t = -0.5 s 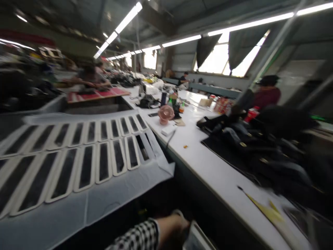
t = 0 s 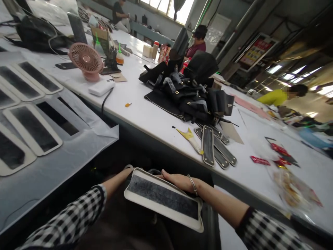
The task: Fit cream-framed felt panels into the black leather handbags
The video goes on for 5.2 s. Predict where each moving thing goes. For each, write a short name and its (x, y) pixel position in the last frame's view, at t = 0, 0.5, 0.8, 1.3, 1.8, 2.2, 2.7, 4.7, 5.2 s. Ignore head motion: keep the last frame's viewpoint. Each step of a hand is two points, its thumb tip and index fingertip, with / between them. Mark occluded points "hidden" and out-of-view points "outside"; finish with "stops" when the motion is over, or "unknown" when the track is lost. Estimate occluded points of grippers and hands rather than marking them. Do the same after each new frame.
cream-framed felt panel: (163, 199) (157, 202) (157, 201) (155, 198) (152, 201) (165, 202) (164, 197) (158, 190) (161, 191)
black leather handbag: (160, 219) (150, 220) (151, 221) (141, 212) (138, 217) (161, 217) (162, 180) (162, 222) (167, 228)
right hand: (162, 169)/(152, 178) (158, 172)/(148, 172) (149, 170)/(141, 170) (139, 167)/(133, 168) (141, 172)/(136, 165) (158, 180)/(150, 170) (178, 186)/(168, 179) unknown

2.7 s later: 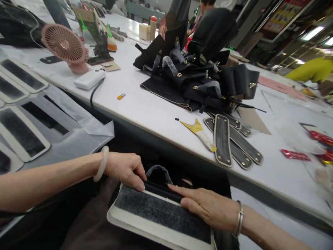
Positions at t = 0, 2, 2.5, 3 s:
cream-framed felt panel: (162, 215) (153, 208) (157, 209) (146, 199)
black leather handbag: (160, 191) outside outside (167, 246)
left hand: (145, 191)/(146, 192) (196, 249)/(194, 244) (197, 244)/(197, 231) (192, 246)/(191, 237)

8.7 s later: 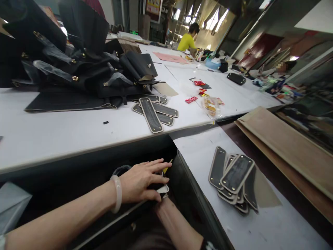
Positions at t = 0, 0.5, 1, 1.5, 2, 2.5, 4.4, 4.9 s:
cream-framed felt panel: (127, 210) (124, 205) (126, 200) (126, 201) (130, 198) (133, 195) (120, 211) (125, 207)
black leather handbag: (130, 226) (134, 218) (134, 215) (134, 215) (138, 210) (126, 184) (130, 229) (136, 219)
yellow forked scraper tool: hidden hidden (171, 168) (173, 203) (171, 202) (167, 201) hidden hidden
left hand: (161, 203)/(170, 184) (163, 202)/(170, 183) (178, 174)/(170, 191) (167, 184)/(171, 181) (165, 182)/(174, 176) (164, 180)/(174, 175) (158, 171)/(158, 179) (159, 169)/(154, 184)

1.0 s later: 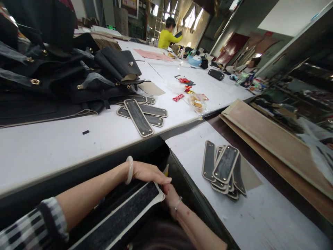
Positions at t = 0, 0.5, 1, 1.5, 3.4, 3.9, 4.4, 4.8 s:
cream-framed felt panel: (120, 219) (119, 223) (123, 218) (126, 213) (112, 238) (118, 232) (116, 235) (117, 231)
black leather handbag: (130, 236) (131, 237) (135, 230) (117, 202) outside (132, 242) outside (129, 246)
yellow forked scraper tool: (166, 172) (171, 210) (169, 209) (165, 209) hidden hidden hidden (166, 179)
left hand: (174, 181)/(168, 199) (163, 192)/(167, 187) (161, 190)/(170, 181) (160, 188)/(170, 180) (152, 181)/(154, 187) (153, 177)/(149, 195) (152, 179)/(147, 194) (150, 179)/(146, 165)
right hand: (163, 180)/(163, 184) (172, 203)/(174, 213) (170, 201)/(171, 212) (164, 200)/(166, 215) unknown

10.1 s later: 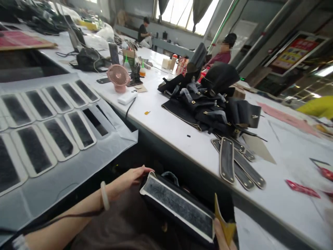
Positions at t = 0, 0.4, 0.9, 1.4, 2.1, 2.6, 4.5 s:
cream-framed felt panel: (178, 206) (177, 203) (167, 200) (164, 195) (165, 198) (172, 204) hidden
black leather handbag: (172, 221) (170, 217) (159, 211) (156, 206) (158, 208) (162, 216) hidden
yellow forked scraper tool: (225, 226) (194, 203) (159, 177) (155, 174) (159, 177) (161, 190) (140, 210)
left hand: (149, 165)/(156, 171) (149, 177)/(155, 174) (147, 176)/(155, 173) (145, 175)/(136, 162) (148, 176)/(150, 168) (145, 171)/(154, 171) unknown

